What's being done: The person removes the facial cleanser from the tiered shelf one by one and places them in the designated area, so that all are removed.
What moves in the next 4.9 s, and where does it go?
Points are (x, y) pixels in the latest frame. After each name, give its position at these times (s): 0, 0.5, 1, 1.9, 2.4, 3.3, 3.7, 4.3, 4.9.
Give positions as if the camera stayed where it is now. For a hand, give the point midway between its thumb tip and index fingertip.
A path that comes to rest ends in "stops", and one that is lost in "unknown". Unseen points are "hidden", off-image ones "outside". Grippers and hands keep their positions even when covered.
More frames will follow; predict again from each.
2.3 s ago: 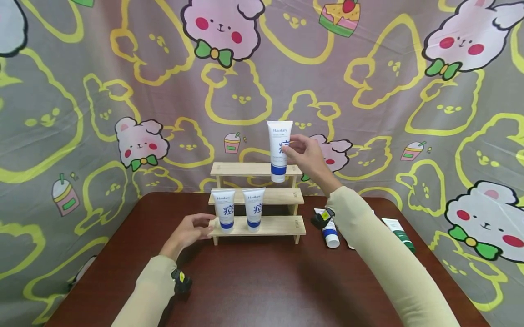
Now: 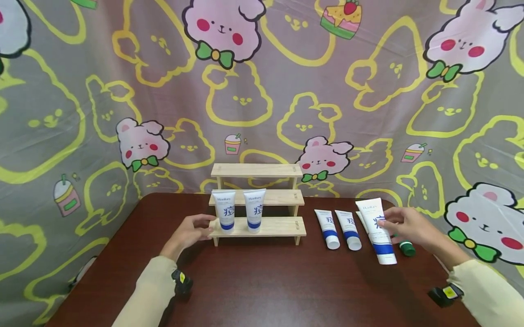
white and blue cleanser tube: (378, 231) (392, 257) (396, 276) (398, 287) stops
right hand: (378, 222) (390, 246) (394, 266) (395, 275) (396, 274) (390, 245) (349, 221) (308, 211) (285, 210)

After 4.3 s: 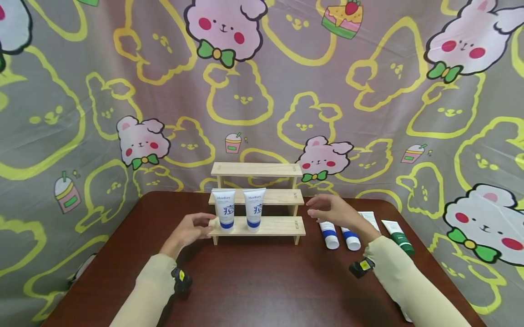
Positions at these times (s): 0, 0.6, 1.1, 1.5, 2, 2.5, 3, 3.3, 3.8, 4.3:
right hand: (308, 210) (285, 209) (270, 211) (262, 211) (258, 211) (255, 211) (255, 211) (255, 210) (256, 207) (259, 207)

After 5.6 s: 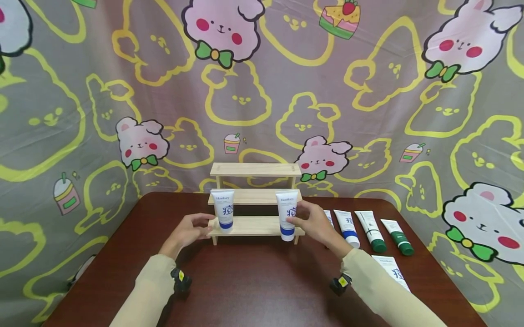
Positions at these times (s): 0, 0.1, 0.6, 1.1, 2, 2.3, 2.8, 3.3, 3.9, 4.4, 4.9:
white and blue cleanser tube: (287, 216) (289, 217) (299, 216) (310, 222) (345, 242) (353, 254) (357, 271) (360, 278) (360, 279) (359, 281) (364, 275)
right hand: (288, 214) (290, 215) (302, 220) (315, 224) (353, 243) (360, 253) (365, 270) (367, 275) (369, 276) (369, 277) (363, 247)

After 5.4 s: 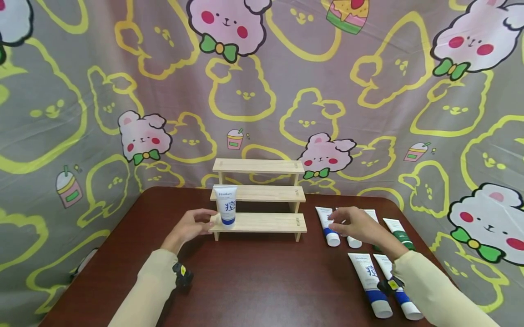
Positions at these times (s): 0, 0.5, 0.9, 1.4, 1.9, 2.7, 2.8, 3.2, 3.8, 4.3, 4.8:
white and blue cleanser tube: (227, 207) (227, 207) (227, 207) (227, 207) (226, 207) (228, 207) (229, 207) (232, 207) (243, 205) (256, 207) (272, 217)
right hand: (329, 225) (288, 215) (261, 211) (243, 206) (232, 212) (230, 209) (231, 208) (234, 209) (245, 206) (258, 208) (276, 217)

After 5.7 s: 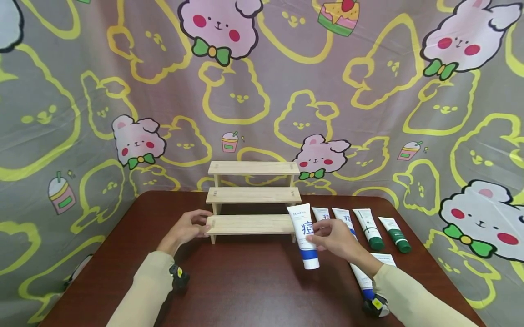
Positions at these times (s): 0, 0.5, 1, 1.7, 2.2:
white and blue cleanser tube: (305, 236) (322, 250) (335, 267) (340, 280) (342, 282)
right hand: (309, 234) (325, 247) (338, 264) (344, 277) (346, 277)

